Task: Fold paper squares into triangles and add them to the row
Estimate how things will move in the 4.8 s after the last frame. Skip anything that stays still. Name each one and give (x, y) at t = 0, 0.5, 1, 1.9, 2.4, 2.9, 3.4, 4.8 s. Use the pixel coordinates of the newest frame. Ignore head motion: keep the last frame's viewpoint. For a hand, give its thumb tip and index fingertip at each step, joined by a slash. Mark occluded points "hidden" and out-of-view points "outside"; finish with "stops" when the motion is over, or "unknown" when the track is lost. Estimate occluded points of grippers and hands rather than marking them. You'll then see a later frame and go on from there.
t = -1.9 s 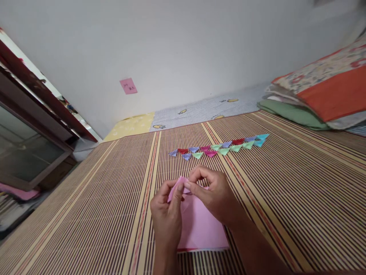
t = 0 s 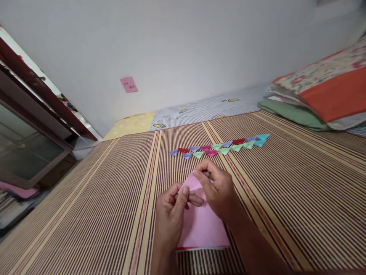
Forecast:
folded pink paper: (192, 183) (186, 188) (181, 185) (180, 182) (171, 182) (184, 185) (184, 186) (181, 191)
left hand: (188, 185)/(194, 200) (190, 189)/(188, 195) (183, 185)/(181, 189) (175, 182)/(174, 188) (169, 182)/(164, 185) (178, 183)/(177, 183) (177, 186)/(176, 181) (175, 181)/(177, 181)
right hand: (196, 170)/(198, 179) (183, 187)/(187, 184) (194, 170)/(196, 177) (184, 184)/(189, 191) (184, 197)/(187, 202) (187, 184)/(190, 186) (186, 185)/(190, 187) (180, 181)/(175, 181)

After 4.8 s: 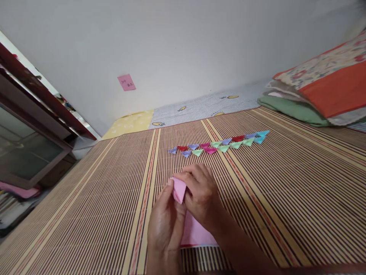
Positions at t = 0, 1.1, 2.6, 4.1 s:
folded pink paper: (179, 189) (181, 183) (187, 181) (189, 179)
left hand: (174, 180)/(175, 180) (181, 180)/(181, 184) (181, 180)/(183, 191) (186, 186)/(187, 180)
right hand: (179, 179)/(173, 180) (183, 176)/(186, 186) (184, 185)/(188, 184) (187, 173)/(190, 177)

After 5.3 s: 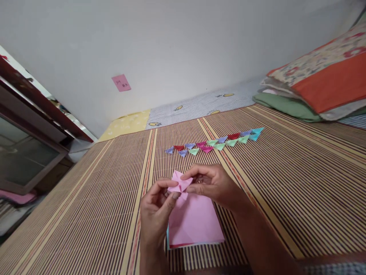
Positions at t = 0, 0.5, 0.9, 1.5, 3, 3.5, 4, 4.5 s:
folded pink paper: (181, 183) (179, 182) (177, 181) (177, 181) (179, 185) (178, 188) (179, 189) (183, 175)
left hand: (178, 192)/(175, 186) (180, 189)/(179, 187) (177, 183)/(178, 189) (175, 182)/(175, 187) (180, 184)/(178, 184) (174, 183)/(173, 187) (176, 184)/(175, 190) (180, 183)/(178, 188)
right hand: (185, 190)/(181, 182) (184, 185)/(186, 187) (182, 181)/(187, 184) (177, 179)/(186, 187) (180, 182)/(183, 182) (183, 181)/(187, 189) (186, 177)/(192, 186) (181, 175)/(185, 184)

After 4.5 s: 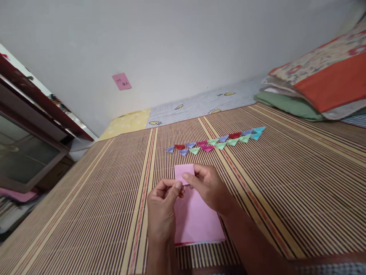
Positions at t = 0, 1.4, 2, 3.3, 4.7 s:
folded pink paper: (184, 173) (176, 177) (176, 179) (179, 182) (172, 183)
left hand: (181, 181)/(179, 187) (173, 185)/(171, 178) (175, 182)/(177, 182) (180, 182)/(182, 184) (172, 181)/(172, 190)
right hand: (182, 174)/(186, 183) (185, 177)/(178, 177) (179, 179)/(182, 184) (183, 175)/(184, 180) (184, 181)/(189, 189)

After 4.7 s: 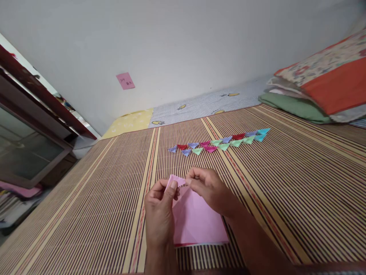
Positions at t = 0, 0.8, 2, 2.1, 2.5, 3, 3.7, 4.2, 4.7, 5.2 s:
folded pink paper: (176, 183) (180, 182) (185, 189) (181, 186) (183, 186) (183, 184) (183, 185) (180, 182) (182, 183) (188, 184)
left hand: (176, 180)/(175, 190) (184, 181)/(184, 188) (183, 182)/(181, 191) (180, 181)/(179, 186) (182, 182)/(182, 183) (181, 181)/(179, 180) (182, 178)/(185, 179) (179, 177)/(179, 172) (189, 181)/(177, 165) (195, 185)/(195, 188)
right hand: (188, 181)/(193, 189) (186, 174)/(187, 183) (190, 175)/(199, 187) (189, 175)/(189, 179) (184, 185)/(179, 179) (187, 181)/(179, 179) (185, 181)/(179, 186) (184, 176)/(184, 182) (187, 177)/(188, 185) (187, 175)/(190, 183)

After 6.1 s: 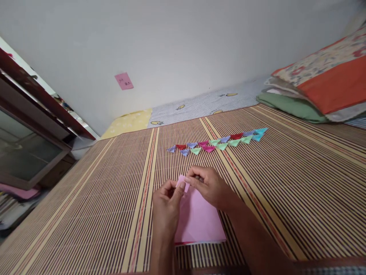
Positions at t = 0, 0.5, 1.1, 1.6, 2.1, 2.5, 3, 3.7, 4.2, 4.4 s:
folded pink paper: (184, 183) (190, 187) (178, 183) (178, 183) (178, 183) (178, 182) (179, 184) (186, 193) (179, 177) (181, 183)
left hand: (186, 182)/(185, 194) (190, 188)/(191, 182) (176, 185)/(178, 180) (175, 183)/(177, 181) (178, 183)/(175, 182) (178, 182)/(173, 179) (179, 182)/(180, 182) (185, 188)/(184, 195) (180, 178)/(177, 180) (184, 184)/(182, 184)
right hand: (185, 178)/(189, 186) (184, 174)/(187, 178) (182, 184)/(182, 185) (179, 182)/(182, 187) (180, 181)/(185, 187) (177, 179)/(181, 178) (178, 182)/(183, 188) (186, 188)/(194, 194) (181, 177)/(185, 182) (185, 181)/(190, 188)

